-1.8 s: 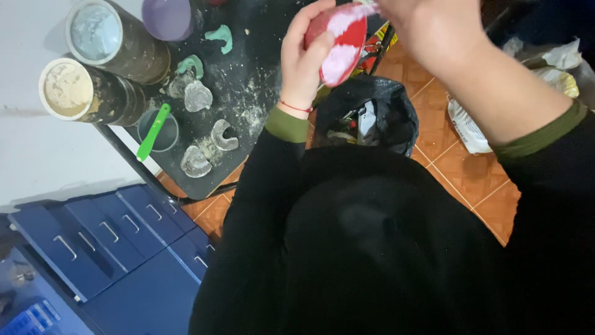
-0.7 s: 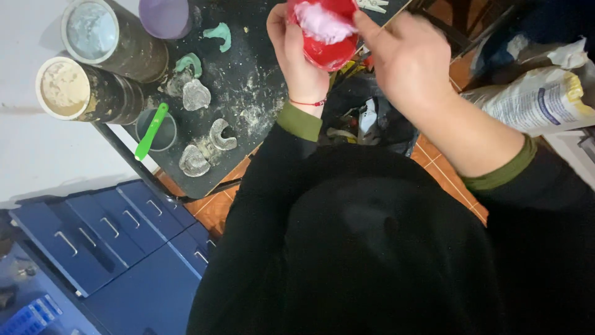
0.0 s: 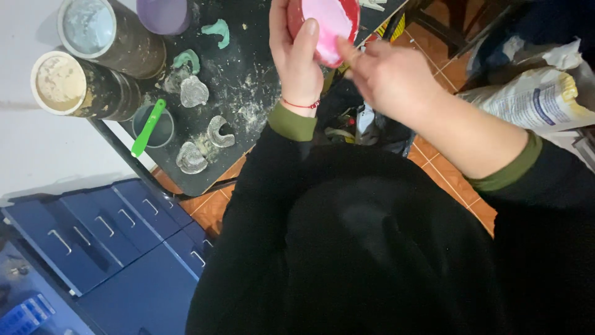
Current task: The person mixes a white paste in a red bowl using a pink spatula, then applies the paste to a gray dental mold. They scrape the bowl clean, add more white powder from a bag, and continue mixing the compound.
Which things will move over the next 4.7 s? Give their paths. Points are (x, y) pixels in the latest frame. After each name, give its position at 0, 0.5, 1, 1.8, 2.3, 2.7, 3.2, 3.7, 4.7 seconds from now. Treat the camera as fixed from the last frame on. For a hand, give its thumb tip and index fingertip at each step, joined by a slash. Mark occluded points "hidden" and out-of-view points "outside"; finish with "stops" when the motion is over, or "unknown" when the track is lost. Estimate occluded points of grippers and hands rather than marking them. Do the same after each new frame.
red mixing bowl: (324, 28) (330, 31) (348, 40) (331, 33) (334, 35) (344, 38) (340, 34) (337, 33) (335, 47)
pink spatula: (333, 47) (357, 22) (367, 18) (352, 31) (355, 21) (363, 14) (374, 4) (369, 3) (385, 55)
left hand: (307, 29)/outside (323, 33)/outside (327, 34)/(328, 6) (300, 28)/(297, 12) (301, 24)/outside (328, 35)/outside (330, 34)/(331, 1) (323, 28)/outside (290, 30)/(318, 23)
right hand: (352, 64)/(350, 36) (392, 20)/(385, 11) (400, 14)/outside (372, 50)/(360, 25) (368, 53)/(353, 27) unknown

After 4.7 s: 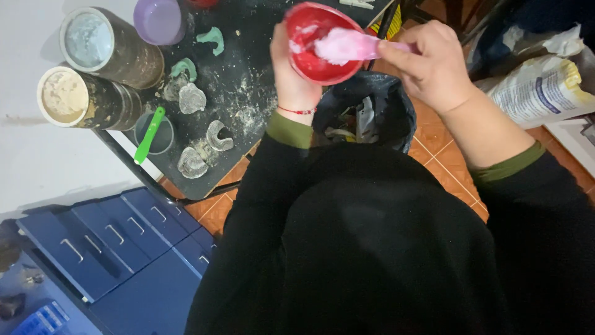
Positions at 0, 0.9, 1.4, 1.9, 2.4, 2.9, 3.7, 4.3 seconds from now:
red mixing bowl: (324, 43) (307, 40) (339, 41) (339, 36) (332, 31) (333, 26) (332, 20) (319, 20)
pink spatula: (374, 47) (410, 59) (394, 51) (373, 43) (347, 31) (338, 45) outside (360, 9)
left hand: (278, 29)/(305, 20) (272, 24)/(294, 5) (334, 41)/(335, 1) (321, 32)/(319, 1) (316, 23)/outside (311, 16)/outside (316, 13)/outside (294, 17)/outside
right hand: (395, 61)/(380, 56) (419, 64)/(416, 71) unknown

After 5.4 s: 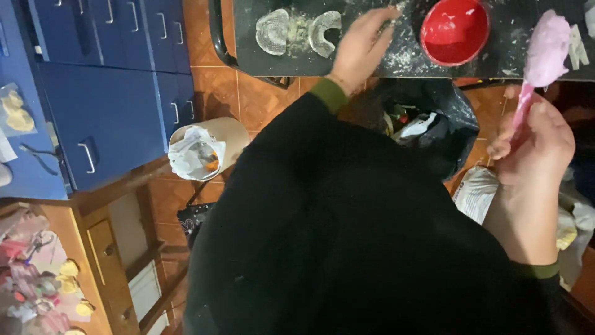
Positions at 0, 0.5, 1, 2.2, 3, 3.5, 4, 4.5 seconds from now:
pink spatula: (531, 82) (515, 87) (526, 90) (530, 88) outside outside outside outside
perforated metal impression tray: (272, 33) (272, 33) (272, 33) (279, 22) outside outside outside outside
left hand: (389, 28)/(395, 15) outside outside (283, 50)/outside (591, 146)/outside outside (572, 157)/outside (564, 146)/outside
right hand: (544, 105)/(514, 104) (531, 106)/(502, 109) (539, 104)/(511, 108) (528, 106)/(509, 114) outside (587, 170)/outside outside outside

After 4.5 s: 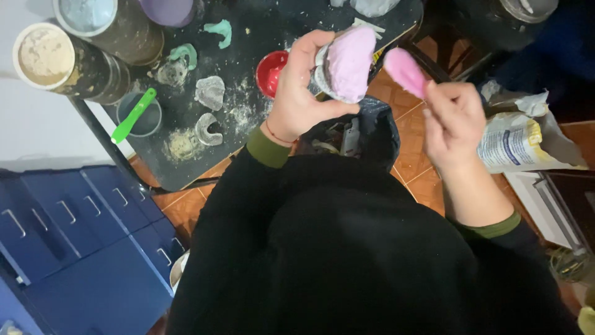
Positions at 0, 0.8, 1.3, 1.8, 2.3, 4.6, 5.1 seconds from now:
pink spatula: (416, 84) (369, 79) (365, 48) (348, 65) (367, 32) (290, 93) (290, 93)
perforated metal impression tray: (342, 67) (333, 69) (335, 65) (320, 51) (330, 52) (165, 136) (172, 126)
left hand: (357, 111)/(332, 38) (343, 102)/(328, 44) (344, 94)/(327, 37) (329, 78)/(310, 28) (338, 85)/(318, 28) (188, 159)/(148, 124) (193, 150)/(153, 115)
right hand: (429, 104)/(429, 85) (398, 110)/(379, 87) (382, 87)/(378, 62) (366, 99)/(362, 74) (369, 73)/(371, 42) unknown

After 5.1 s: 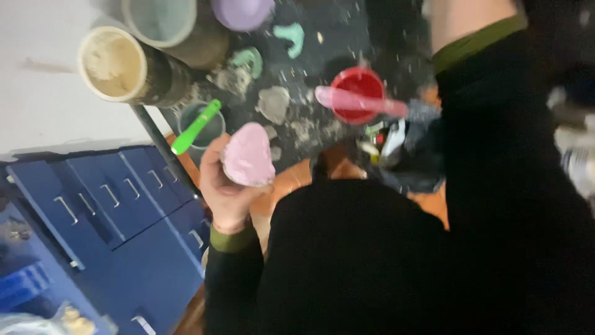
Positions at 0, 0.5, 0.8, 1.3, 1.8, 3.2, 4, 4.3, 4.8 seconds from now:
perforated metal impression tray: (248, 156) (356, 137) (439, 135) (519, 164) (576, 212) outside outside outside outside
blue dental cast: hidden hidden (514, 139) (554, 169) (577, 202) outside outside outside outside
left hand: (271, 186)/(228, 140) (366, 181)/(334, 112) (438, 181)/(425, 108) (496, 195)/(536, 141) (532, 226)/outside outside outside outside outside

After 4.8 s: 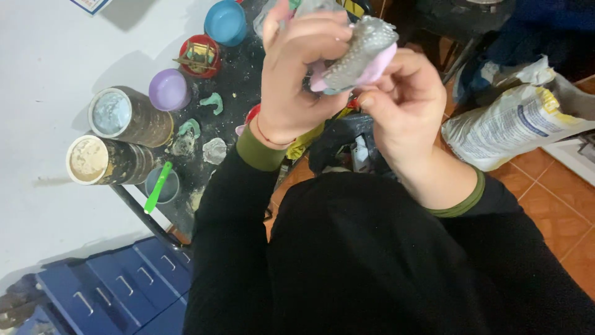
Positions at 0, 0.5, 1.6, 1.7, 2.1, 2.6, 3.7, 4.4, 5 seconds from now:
perforated metal impression tray: (359, 56) (360, 43) (361, 22) (356, 19) (370, 25) (361, 22) (376, 33) (377, 29) (382, 29)
blue dental cast: (342, 89) (357, 71) (355, 55) (355, 46) (370, 53) hidden (360, 63) hidden hidden
left hand: (351, 74)/(341, 49) (364, 85)/(341, 44) (363, 49)/(341, 24) (356, 47)/(336, 23) (355, 51)/(348, 22) (346, 41)/(341, 9) (370, 64)/(358, 34) (358, 50)/(367, 24) (366, 47)/(367, 20)
right hand: (367, 98)/(379, 70) (399, 118)/(459, 63) (350, 135)/(414, 75) (360, 125)/(422, 65) (367, 139)/(460, 49) (378, 122)/(393, 65) (389, 146)/(429, 99) (378, 142)/(458, 81) (378, 145)/(380, 97)

